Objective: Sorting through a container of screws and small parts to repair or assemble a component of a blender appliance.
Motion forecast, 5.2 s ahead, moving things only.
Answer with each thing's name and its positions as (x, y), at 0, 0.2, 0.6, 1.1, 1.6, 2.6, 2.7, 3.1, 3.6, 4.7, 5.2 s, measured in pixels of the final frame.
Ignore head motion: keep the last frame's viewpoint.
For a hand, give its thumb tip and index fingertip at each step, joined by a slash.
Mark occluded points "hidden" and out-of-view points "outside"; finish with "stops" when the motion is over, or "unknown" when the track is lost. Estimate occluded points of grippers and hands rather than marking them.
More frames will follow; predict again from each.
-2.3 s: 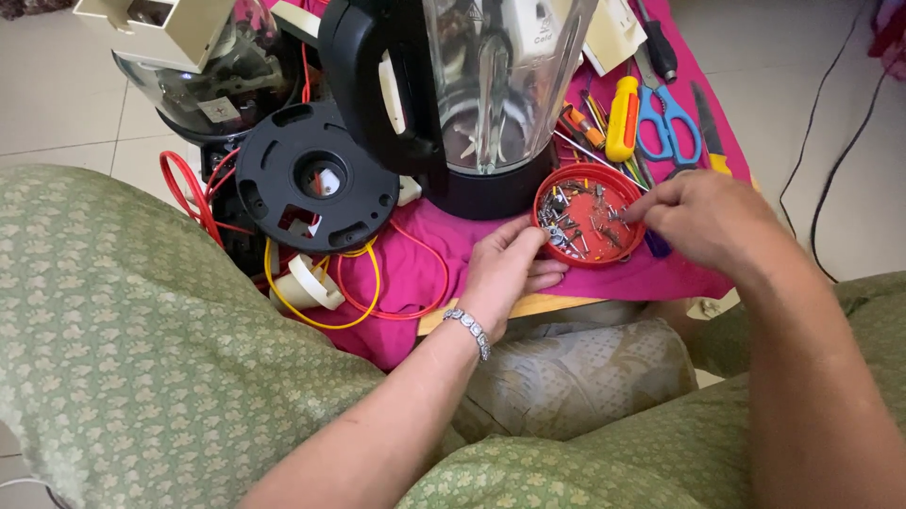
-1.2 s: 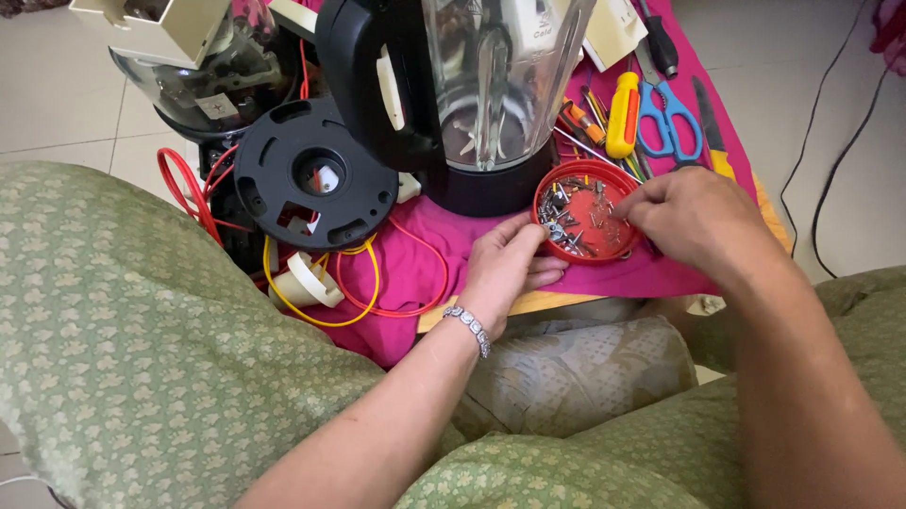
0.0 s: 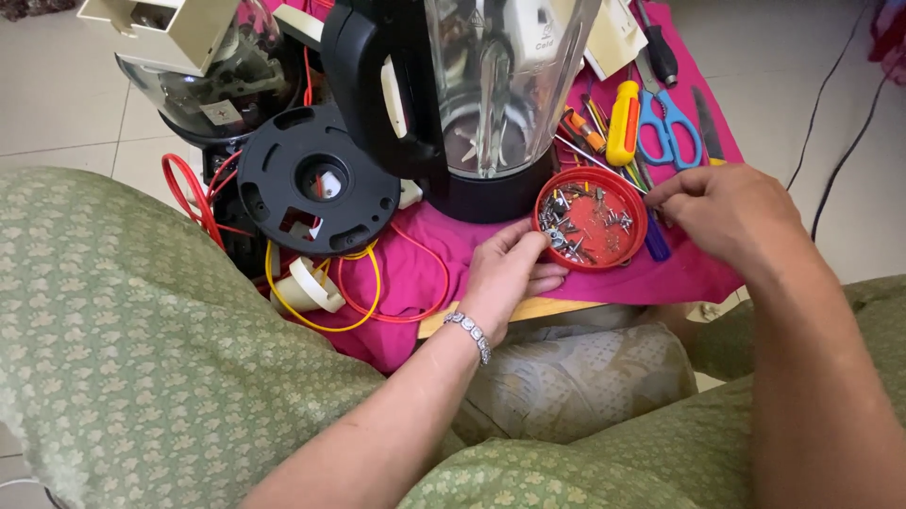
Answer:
right hand: (672, 206)/(654, 203) (657, 213)/(645, 204) (613, 232)/(607, 223) (605, 213)/(602, 206) (666, 200)/(653, 186) (661, 204)/(643, 197) (660, 212)/(637, 212) (662, 220)/(634, 217) (663, 221)/(636, 219) (659, 214)/(638, 209) (654, 219)/(629, 218)

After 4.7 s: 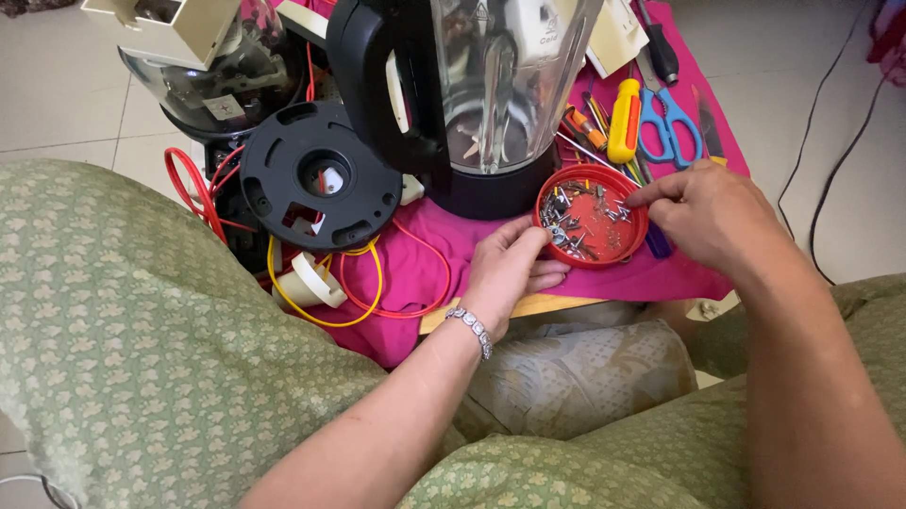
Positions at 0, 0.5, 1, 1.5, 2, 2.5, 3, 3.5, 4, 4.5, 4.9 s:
right hand: (661, 210)/(639, 205) (655, 215)/(630, 214) (642, 215)/(616, 212) (646, 218)/(615, 215) (668, 199)/(643, 196) (641, 196)/(646, 191) (643, 201)/(632, 199) (641, 199)/(632, 197) (636, 194)/(631, 200) (639, 199)/(635, 209) (635, 208)/(632, 210)

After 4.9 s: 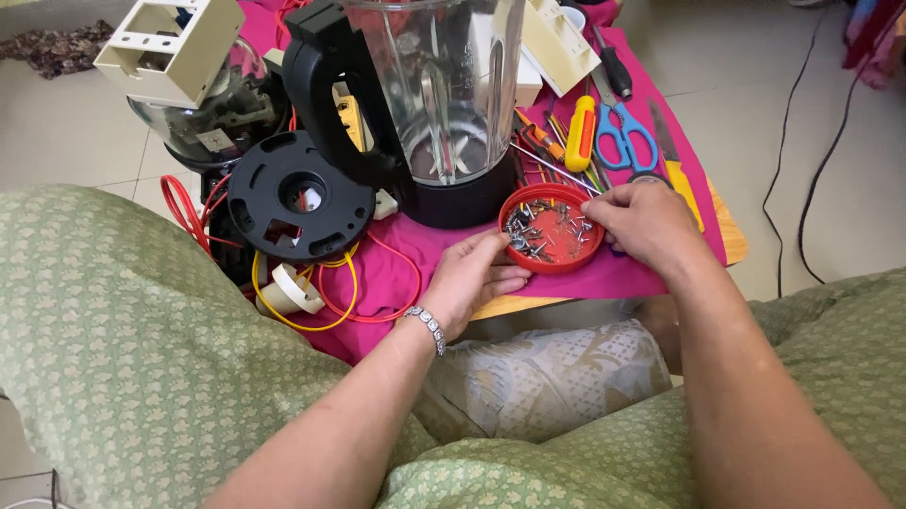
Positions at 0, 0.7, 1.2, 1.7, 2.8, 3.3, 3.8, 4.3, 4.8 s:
red lid holding screws: (552, 228) (583, 210) (563, 217) (550, 225) (530, 246) stops
left hand: (507, 238)/(513, 232) (497, 244)/(498, 220) (509, 249)/(510, 226) (496, 238)/(501, 216) (514, 246)/(521, 228) (531, 244)/(533, 232) (525, 239)/(526, 229) (523, 245)/(527, 237) (524, 248)/(526, 241)
right hand: (594, 214)/(594, 217) (633, 203)/(629, 199) (608, 209)/(606, 204) (606, 225)/(601, 225) (559, 251)/(558, 243) (543, 226)/(543, 221) (547, 228)/(542, 224) (578, 250)/(575, 241) (565, 258)/(567, 251)

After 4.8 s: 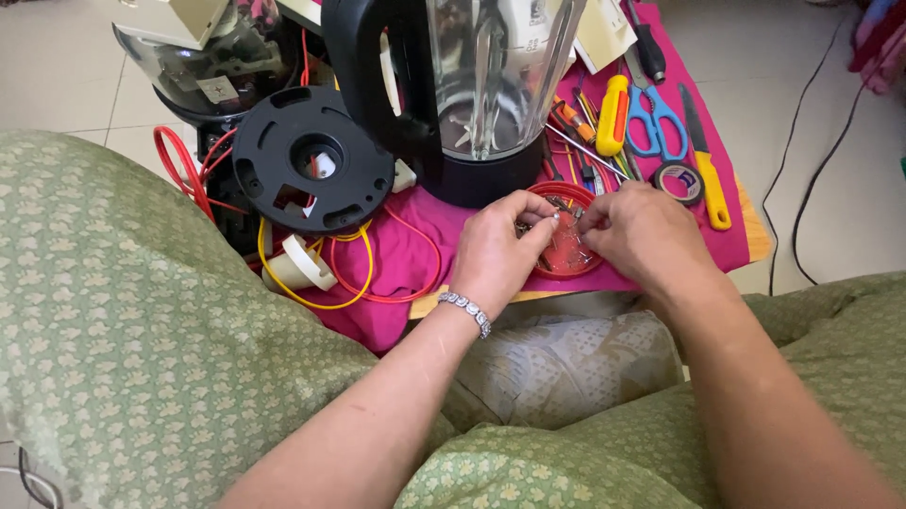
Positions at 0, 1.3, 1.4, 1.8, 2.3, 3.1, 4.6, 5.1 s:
bunch of small silver screws: (555, 215) (555, 196) (554, 198) (549, 199) (546, 201) (544, 187) stops
left hand: (551, 229)/(554, 222) (553, 207)/(556, 194) (552, 210)/(559, 199) (546, 213)/(549, 206) (543, 216)/(545, 210) (542, 202)/(544, 194) stops
right hand: (587, 242)/(588, 235) (559, 202)/(562, 188) (558, 206)/(561, 190) (592, 211)/(593, 203) (580, 245)/(588, 243) (554, 195)/(555, 182) (561, 184)/(557, 176) (552, 185)/(551, 181)

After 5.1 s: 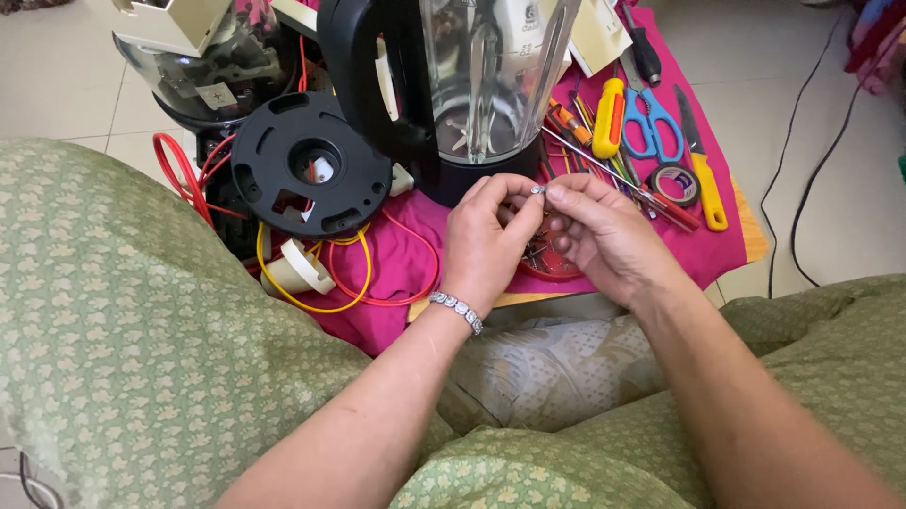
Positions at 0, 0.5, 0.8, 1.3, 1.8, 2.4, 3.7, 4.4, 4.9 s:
bunch of small silver screws: (538, 189) (542, 213) (543, 214) (543, 210) (552, 208) (549, 202) (545, 208) stops
left hand: (536, 201)/(537, 196) (544, 226)/(540, 224) (544, 227)/(541, 223) (545, 225)/(542, 221) (547, 222)/(551, 215) (544, 216)/(548, 205) (543, 223)/(543, 216) (544, 231)/(545, 225) (544, 229)/(544, 224)
right hand: (551, 189)/(550, 185) (608, 237)/(602, 229) (599, 232)/(596, 228) (607, 237)/(603, 233) (571, 208)/(567, 218) (558, 219)/(554, 204) (615, 203)/(617, 204) (585, 247)/(594, 249) (591, 240)/(588, 232)

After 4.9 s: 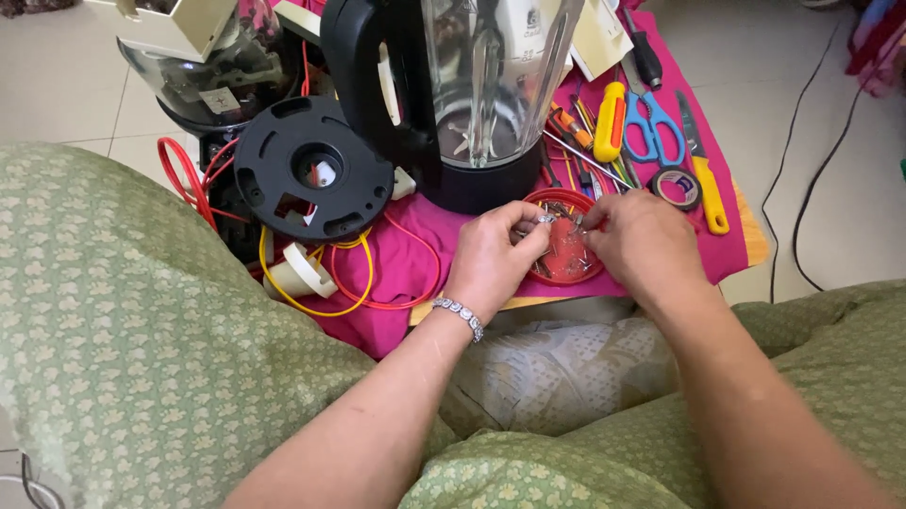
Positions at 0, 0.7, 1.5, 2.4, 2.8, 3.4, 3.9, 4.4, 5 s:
bunch of small silver screws: (546, 218) (547, 193) (541, 191) (544, 196) (544, 201) (555, 211) (554, 212) (553, 211) (546, 206)
left hand: (546, 232)/(547, 226) (544, 208)/(549, 198) (539, 204)/(541, 195) (541, 208)/(546, 199) (546, 211)/(549, 205) (552, 222)/(554, 220) (549, 224)/(555, 220) (548, 222)/(555, 218) (541, 216)/(550, 211)
right hand: (594, 242)/(591, 234) (567, 194)/(561, 185) (555, 200)/(554, 190) (559, 208)/(557, 191) (563, 210)/(560, 196) (616, 242)/(611, 237) (584, 267)/(594, 268) (593, 229)/(596, 223) (562, 218)/(561, 201)

